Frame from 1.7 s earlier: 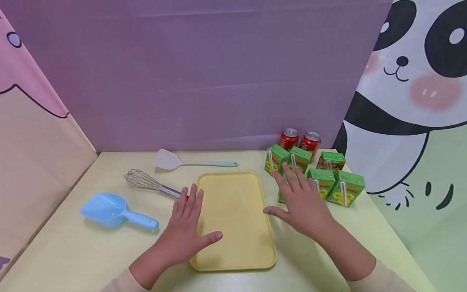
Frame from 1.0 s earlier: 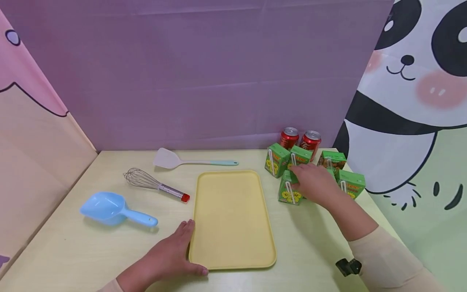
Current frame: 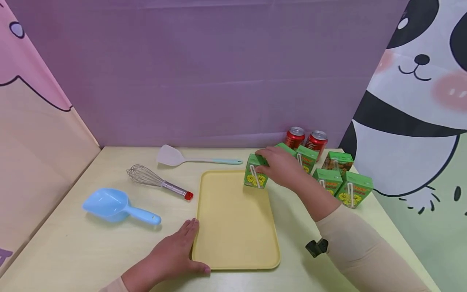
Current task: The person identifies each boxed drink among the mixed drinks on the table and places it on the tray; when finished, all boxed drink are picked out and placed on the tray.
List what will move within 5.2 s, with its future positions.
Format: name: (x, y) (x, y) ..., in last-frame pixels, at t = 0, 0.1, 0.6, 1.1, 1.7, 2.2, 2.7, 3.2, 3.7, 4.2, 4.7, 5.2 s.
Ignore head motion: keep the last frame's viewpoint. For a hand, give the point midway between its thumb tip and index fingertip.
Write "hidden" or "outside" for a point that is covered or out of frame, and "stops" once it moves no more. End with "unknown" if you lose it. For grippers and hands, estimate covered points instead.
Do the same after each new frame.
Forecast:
green juice box with yellow flowers: (256, 172) (250, 171) (227, 172) (216, 171) stops
green juice box with yellow flowers: (328, 182) (328, 182) (328, 182) (328, 182) (328, 182) (328, 182) (328, 182) (330, 189) (323, 190) (294, 180) (268, 170) (255, 170)
right hand: (264, 162) (257, 161) (233, 163) (222, 162) (227, 161) (261, 158) (298, 166) (321, 175) (320, 176) (295, 169) (272, 162) (258, 162)

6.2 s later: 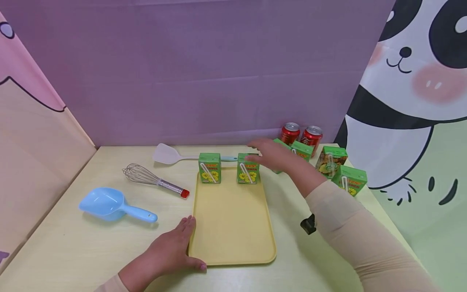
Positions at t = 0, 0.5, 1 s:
green juice box with yellow flowers: (282, 144) (282, 144) (277, 156)
right hand: (256, 153) (287, 143) (286, 148)

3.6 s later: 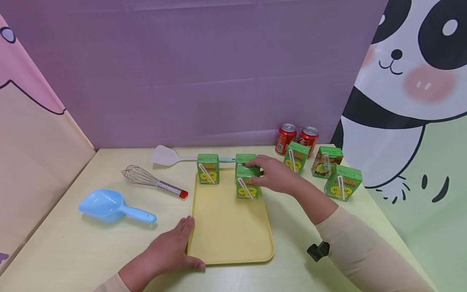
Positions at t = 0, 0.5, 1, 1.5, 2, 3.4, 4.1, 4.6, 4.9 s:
green juice box with yellow flowers: (247, 182) (222, 186) (210, 190) stops
green juice box with yellow flowers: (296, 157) (296, 157) (296, 157) (296, 157) (296, 157) (294, 159) (292, 160) (283, 162) (274, 167)
right hand: (256, 173) (231, 176) (218, 180) (217, 181) (229, 170) (302, 147) (300, 150) (291, 152) (282, 157)

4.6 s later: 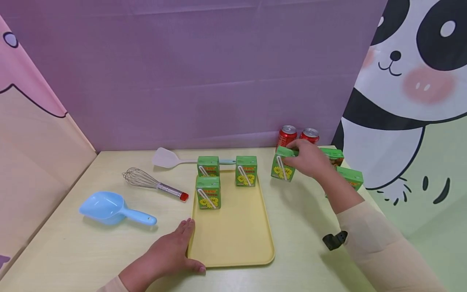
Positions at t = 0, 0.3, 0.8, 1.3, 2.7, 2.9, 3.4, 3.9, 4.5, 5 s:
green juice box with yellow flowers: (284, 164) (275, 169) (254, 183) (247, 188) stops
green juice box with yellow flowers: (350, 178) (350, 178) (350, 178) (350, 178) (350, 178) (350, 178) (341, 181) (338, 182) (309, 180) (282, 192)
right hand: (292, 154) (283, 159) (261, 175) (254, 181) (309, 150) (325, 152) (344, 174) (341, 175) (313, 173) (286, 185)

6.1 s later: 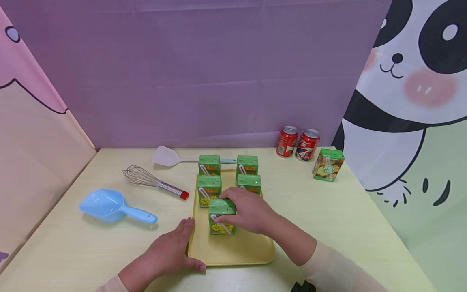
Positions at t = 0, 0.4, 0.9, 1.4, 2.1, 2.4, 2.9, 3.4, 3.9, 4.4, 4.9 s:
green juice box with yellow flowers: (222, 217) (213, 219) stops
green and brown juice box: (328, 165) (328, 165) (328, 165) (328, 165) (328, 165) (328, 165) (328, 165) (328, 166) (322, 165) (304, 166) (285, 180)
right hand: (227, 207) (218, 209) (216, 210) (230, 193) (305, 151) (327, 145) (337, 151) (338, 158) (331, 158) (313, 160) (295, 171)

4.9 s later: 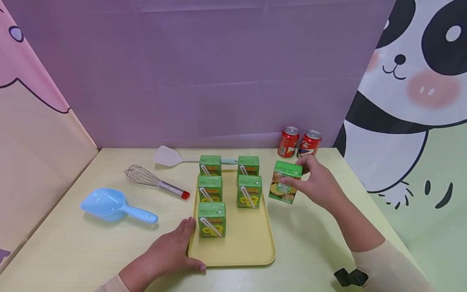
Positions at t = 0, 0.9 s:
green and brown juice box: (285, 182) (256, 216)
right hand: (296, 172) (264, 207)

